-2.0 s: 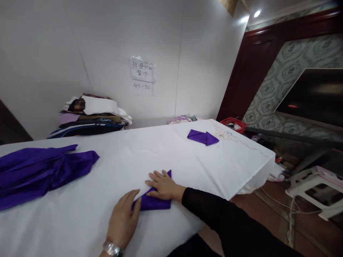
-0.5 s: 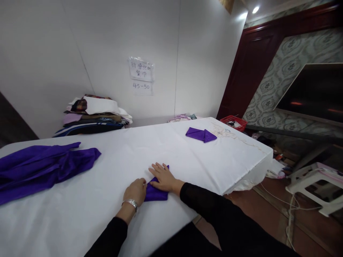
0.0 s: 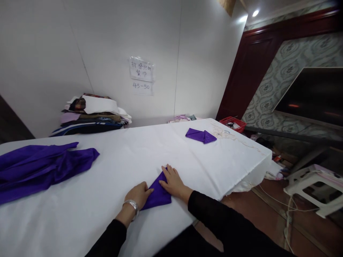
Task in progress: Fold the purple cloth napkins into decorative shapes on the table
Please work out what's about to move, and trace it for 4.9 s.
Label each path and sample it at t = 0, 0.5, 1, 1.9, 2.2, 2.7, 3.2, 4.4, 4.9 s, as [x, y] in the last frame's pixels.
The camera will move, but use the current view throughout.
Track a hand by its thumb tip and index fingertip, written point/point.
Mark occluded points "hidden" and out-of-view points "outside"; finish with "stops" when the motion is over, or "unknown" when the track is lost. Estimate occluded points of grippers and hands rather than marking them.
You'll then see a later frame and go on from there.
purple cloth napkin: [157, 193] [154, 198] [156, 196] [203, 151] [205, 143] [192, 138] [192, 139] stops
left hand: [151, 188]/[147, 193] [154, 191]/[145, 197] [157, 186]/[147, 189] [179, 162]/[179, 159] [175, 163]/[177, 162] [173, 164]/[174, 164] stops
right hand: [160, 183]/[162, 167] [159, 188]/[163, 166] [167, 178]/[160, 174] [207, 151]/[208, 148] [209, 145]/[212, 142] [194, 140]/[195, 138] [195, 140]/[196, 139] [199, 145]/[200, 142] [193, 144]/[195, 140]

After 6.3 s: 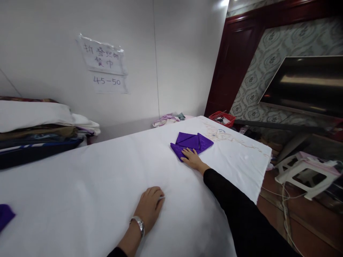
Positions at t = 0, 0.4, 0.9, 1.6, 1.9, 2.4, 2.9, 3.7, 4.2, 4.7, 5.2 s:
purple cloth napkin: [4, 216] [4, 216] [4, 216] [4, 216] [4, 216] [4, 216] hidden outside outside hidden outside
left hand: [162, 199]/[164, 198] [163, 198]/[164, 197] [163, 199]/[165, 198] [165, 214]/[167, 204] outside/[150, 248] outside outside outside outside outside [143, 194]/[144, 171]
right hand: [181, 158]/[181, 151] [184, 157]/[184, 150] [174, 155]/[174, 148] [164, 191]/[160, 179] [155, 241]/[145, 227] outside outside outside/[120, 251] outside outside outside

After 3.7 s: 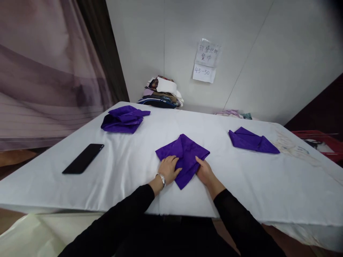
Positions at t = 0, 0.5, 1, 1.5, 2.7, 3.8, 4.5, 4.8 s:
purple cloth napkin: [183, 157] [181, 154] [170, 157] [185, 158] [181, 168] [183, 171] [184, 169] [182, 169]
left hand: [180, 168]/[180, 160] [184, 174]/[183, 168] [155, 142]/[154, 143] [213, 135]/[218, 125] [165, 155]/[166, 156] [167, 153]/[168, 155] stops
right hand: [196, 157]/[192, 153] [196, 167]/[195, 159] [192, 171]/[189, 165] [192, 167]/[191, 161] [195, 144]/[192, 140] [187, 139]/[184, 140] [194, 139]/[193, 140] [200, 147]/[199, 146]

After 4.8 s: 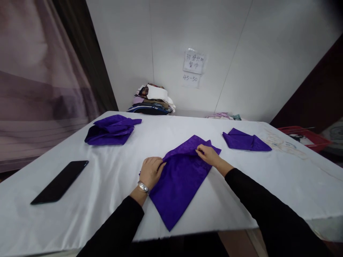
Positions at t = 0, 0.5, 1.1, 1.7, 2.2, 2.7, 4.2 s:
purple cloth napkin: [180, 177] [180, 177] [192, 93] [179, 169] [183, 182] [178, 164] [180, 168]
left hand: [164, 163]/[164, 164] [160, 177]/[160, 176] [124, 64]/[118, 61] [130, 203]/[137, 202] [121, 204]/[122, 196] [140, 151]/[138, 156] [140, 151]/[137, 155]
right hand: [197, 152]/[196, 152] [217, 156]/[214, 157] [273, 88]/[273, 85] [243, 184]/[240, 185] [253, 182]/[252, 185] [214, 146]/[215, 149] [210, 148]/[211, 150]

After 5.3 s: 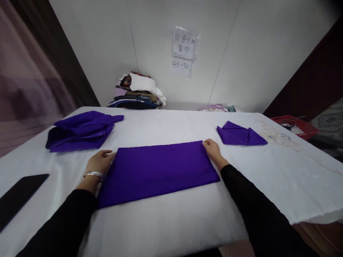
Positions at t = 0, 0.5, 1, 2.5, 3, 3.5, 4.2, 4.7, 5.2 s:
left hand: [115, 153]/[112, 154] [153, 184]/[153, 170] unknown
right hand: [204, 143]/[204, 143] [153, 196]/[154, 175] [205, 182]/[207, 167] [158, 157]/[162, 147] unknown

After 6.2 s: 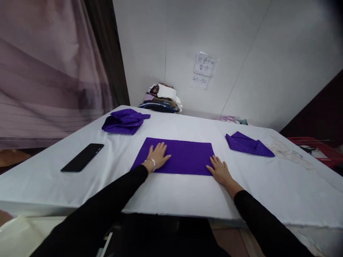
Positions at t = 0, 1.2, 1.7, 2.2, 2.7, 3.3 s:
purple cloth napkin: [177, 156] [177, 156] [177, 156] [179, 156] [198, 154] [198, 156]
left hand: [169, 155]/[165, 146] [153, 144]/[147, 138] [144, 152]/[138, 144] [148, 147]/[148, 149] [212, 144]/[211, 143] [192, 160]/[190, 155]

